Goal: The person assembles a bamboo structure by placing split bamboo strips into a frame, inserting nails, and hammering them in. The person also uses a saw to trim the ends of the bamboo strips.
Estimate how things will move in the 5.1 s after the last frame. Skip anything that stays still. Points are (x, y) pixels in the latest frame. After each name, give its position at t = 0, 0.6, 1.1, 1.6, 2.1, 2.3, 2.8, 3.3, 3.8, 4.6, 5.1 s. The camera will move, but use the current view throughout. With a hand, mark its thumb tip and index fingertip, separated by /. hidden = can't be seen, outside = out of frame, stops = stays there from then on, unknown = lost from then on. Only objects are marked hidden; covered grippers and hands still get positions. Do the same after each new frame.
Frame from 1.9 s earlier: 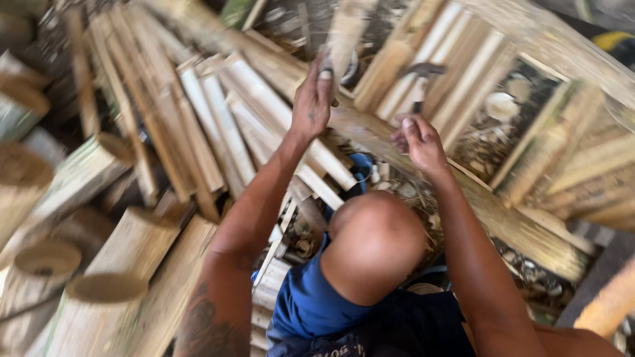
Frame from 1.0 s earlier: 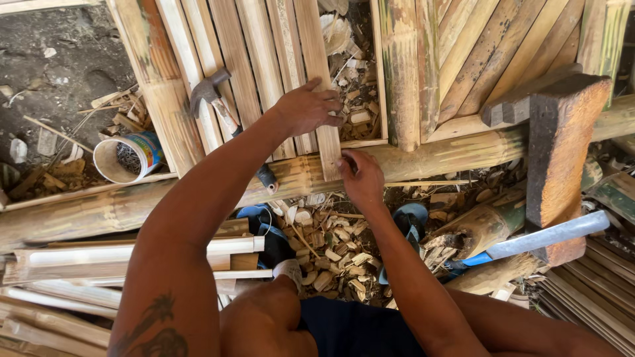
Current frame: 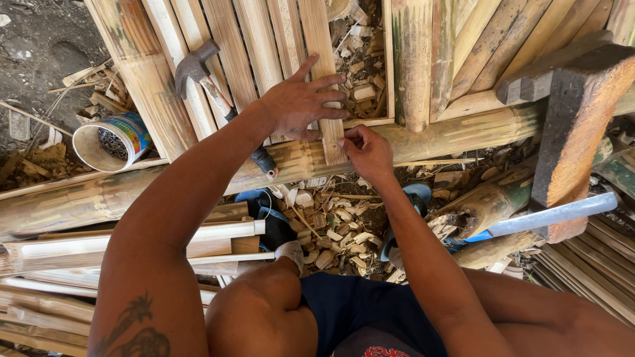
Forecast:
split bamboo strip: (320, 61) (335, 54) (468, 106) (486, 170) (485, 170) (483, 167) (532, 184) (577, 190) (534, 223) (504, 145) (337, 73)
blue-handled machete: (538, 219) (538, 219) (538, 219) (512, 210) (556, 153) (544, 145) (577, 146) (629, 166) (581, 156) (543, 211) (534, 230)
left hand: (317, 141)/(344, 117) (327, 140)/(354, 116) (520, 171)/(524, 132) (547, 191)/(528, 163) (542, 185)/(520, 166) (539, 186)/(520, 166) (493, 195)/(496, 175) (520, 214)/(512, 200) (529, 220)/(526, 210) (486, 161)/(521, 133) (224, 145)/(217, 91)
right hand: (340, 142)/(346, 140) (351, 144)/(353, 142) (592, 166)/(585, 159) (486, 240)/(495, 246) (551, 217)/(577, 209) (541, 215)/(562, 207) (573, 214)/(579, 211) (619, 213)/outside (594, 212)/(616, 217) (616, 221)/(633, 214) (358, 145)/(362, 132)

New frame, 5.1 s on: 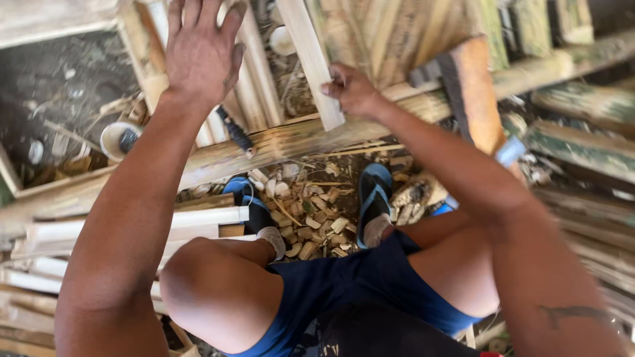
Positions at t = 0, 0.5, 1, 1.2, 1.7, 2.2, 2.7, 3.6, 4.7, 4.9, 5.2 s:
split bamboo strip: (305, 42) (283, 60) (284, 64) (282, 62) (262, 59) (262, 59) (262, 59) (282, 62) (285, 71) stops
claw hammer: (222, 114) (222, 111) (222, 113) (222, 111) (220, 114) (223, 110) (248, 105) (322, 146) (333, 142) (324, 139) (328, 146)
left hand: (238, 52)/(239, 10) (255, 138)/(251, 122) (256, 137)/(251, 124) (255, 136)/(250, 123) (166, 134)/(163, 125) (119, 145)/(119, 146) (126, 113)/(121, 109) (293, 121)/(295, 119) (282, 118)/(293, 101) stops
right hand: (321, 87)/(324, 83) (295, 100)/(296, 95) (294, 98)/(298, 88) (293, 98)/(298, 87) (224, 127)/(230, 117) (205, 139)/(214, 129) (236, 134)/(238, 116) (326, 154)/(330, 150) (325, 149)/(329, 140) (324, 151)/(329, 151) (327, 153)/(333, 151)

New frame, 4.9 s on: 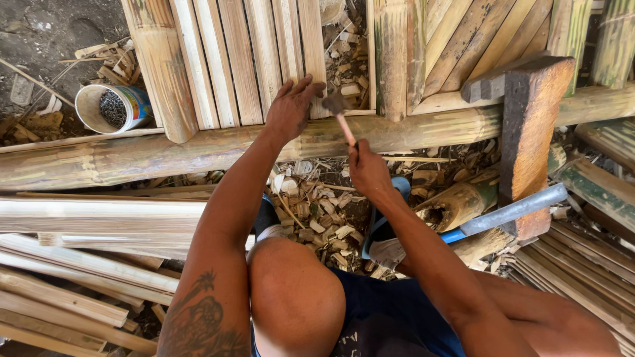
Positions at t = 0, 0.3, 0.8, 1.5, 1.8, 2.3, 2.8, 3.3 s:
split bamboo strip: (312, 40) (312, 40) (313, 26) (313, 26) (313, 26) (313, 26) (305, 11) outside
claw hammer: (346, 131) (348, 140) (319, 122) (200, 101) (198, 102) (244, 68) outside outside
left hand: (303, 105)/(321, 84) (303, 102)/(321, 83) (268, 92)/(276, 69) (103, 121)/(98, 116) (101, 117)/(100, 113) (133, 29)/(129, 20) outside outside
right hand: (351, 154)/(357, 153) (353, 155)/(360, 153) (322, 142)/(328, 139) (203, 122)/(216, 123) (204, 126)/(215, 124) (245, 86)/(251, 91) outside outside

